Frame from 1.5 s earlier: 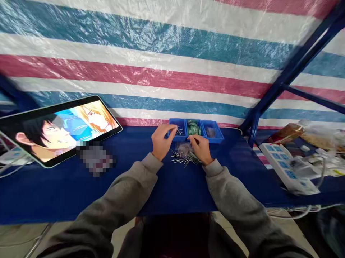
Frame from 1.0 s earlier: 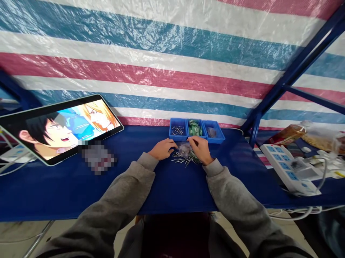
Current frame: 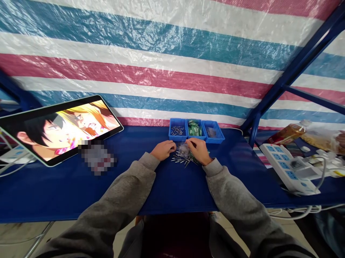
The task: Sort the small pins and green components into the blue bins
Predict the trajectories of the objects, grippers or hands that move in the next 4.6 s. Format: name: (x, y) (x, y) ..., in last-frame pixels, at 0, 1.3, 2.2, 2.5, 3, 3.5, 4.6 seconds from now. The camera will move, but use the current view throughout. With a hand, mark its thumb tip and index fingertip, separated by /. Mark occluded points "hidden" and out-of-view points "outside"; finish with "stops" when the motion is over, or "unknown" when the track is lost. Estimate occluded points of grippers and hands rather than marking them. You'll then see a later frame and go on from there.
left hand: (173, 150)/(174, 152) (179, 140)/(178, 141) (181, 144)/(180, 140) (180, 142)/(180, 142) (181, 144)/(181, 141) (177, 141)/(179, 141) (178, 138)/(179, 137)

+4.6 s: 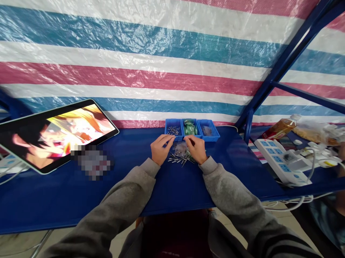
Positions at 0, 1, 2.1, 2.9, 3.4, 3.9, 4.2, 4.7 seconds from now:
left hand: (173, 138)/(175, 138) (170, 149)/(170, 151) (176, 143)/(175, 143) stops
right hand: (185, 138)/(183, 142) (184, 138)/(183, 144) (179, 142)/(179, 145) (179, 143)/(178, 145) (180, 142)/(180, 148) (182, 140)/(181, 145) (182, 140)/(181, 144) (179, 143)/(177, 146)

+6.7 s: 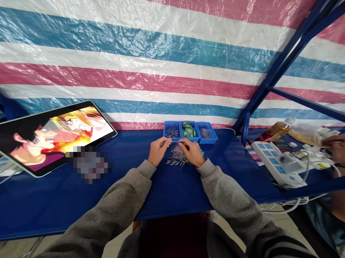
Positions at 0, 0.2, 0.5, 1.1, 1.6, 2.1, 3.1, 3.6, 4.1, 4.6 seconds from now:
right hand: (180, 144)/(178, 144) (182, 142)/(179, 140) (182, 142)/(179, 142) (181, 142)/(179, 145) (178, 146)/(177, 147) (178, 145)/(178, 148) (180, 143)/(178, 145) (178, 146)/(176, 148) (180, 143)/(178, 146) (175, 149)/(175, 150)

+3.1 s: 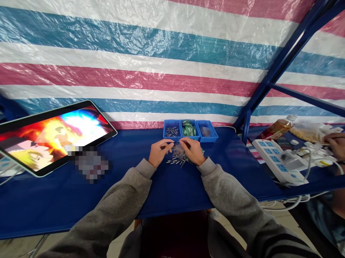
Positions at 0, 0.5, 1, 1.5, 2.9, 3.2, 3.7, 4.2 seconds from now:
small metal pin: (175, 143) (175, 144) (172, 142) (173, 146) (174, 144) (174, 147) (175, 144) (172, 130)
left hand: (174, 144)/(174, 143) (175, 144)/(174, 142) (171, 141)/(172, 142) (172, 143)/(174, 144) (174, 144)/(173, 142) (175, 145)/(173, 142) (175, 144)/(172, 151) (171, 124)/(171, 126)
right hand: (180, 142)/(178, 143) (177, 145)/(176, 147) (180, 141)/(178, 145) (175, 148)/(175, 149) (180, 142)/(178, 144) (174, 150)/(174, 151) (178, 143)/(180, 150) (180, 141)/(180, 149)

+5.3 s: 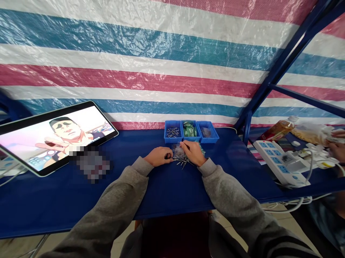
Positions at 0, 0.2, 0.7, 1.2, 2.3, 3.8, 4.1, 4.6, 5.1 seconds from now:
small metal pin: hidden (173, 158) (174, 148) (177, 146) (178, 144) (180, 141) (177, 144) stops
left hand: (173, 160)/(171, 159) (173, 160)/(171, 159) (174, 150)/(173, 150) (176, 147)/(174, 146) (175, 145)/(175, 145) (175, 144)/(179, 142) (176, 145)/(175, 142) (177, 144)/(175, 143) (173, 142)/(172, 144)
right hand: (180, 143)/(181, 150) (180, 143)/(181, 150) (179, 144)/(179, 148) (178, 146)/(177, 147) (181, 144)/(183, 150) (184, 141)/(181, 138) (180, 144)/(178, 143) (181, 143)/(179, 146) (181, 142)/(180, 146)

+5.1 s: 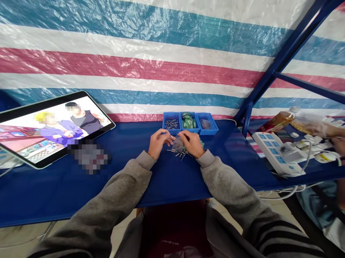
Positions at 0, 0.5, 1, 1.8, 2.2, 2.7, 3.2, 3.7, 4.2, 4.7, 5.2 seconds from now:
left hand: (171, 133)/(170, 136) (174, 136)/(174, 135) (173, 135)/(173, 135) (169, 122)/(169, 115) (176, 142)/(174, 141) (173, 138)/(172, 140) (170, 136)/(171, 136) (172, 135)/(170, 139) (171, 135)/(170, 136) (173, 139)/(172, 140) (173, 137)/(170, 139)
right hand: (179, 134)/(178, 138) (180, 133)/(178, 133) (176, 137)/(176, 140) (182, 131)/(179, 133) (182, 132)/(180, 136) (182, 132)/(180, 136) (176, 138)/(176, 140) (182, 134)/(176, 129) (179, 135)/(177, 137) (177, 138)/(175, 139) (180, 136)/(175, 130)

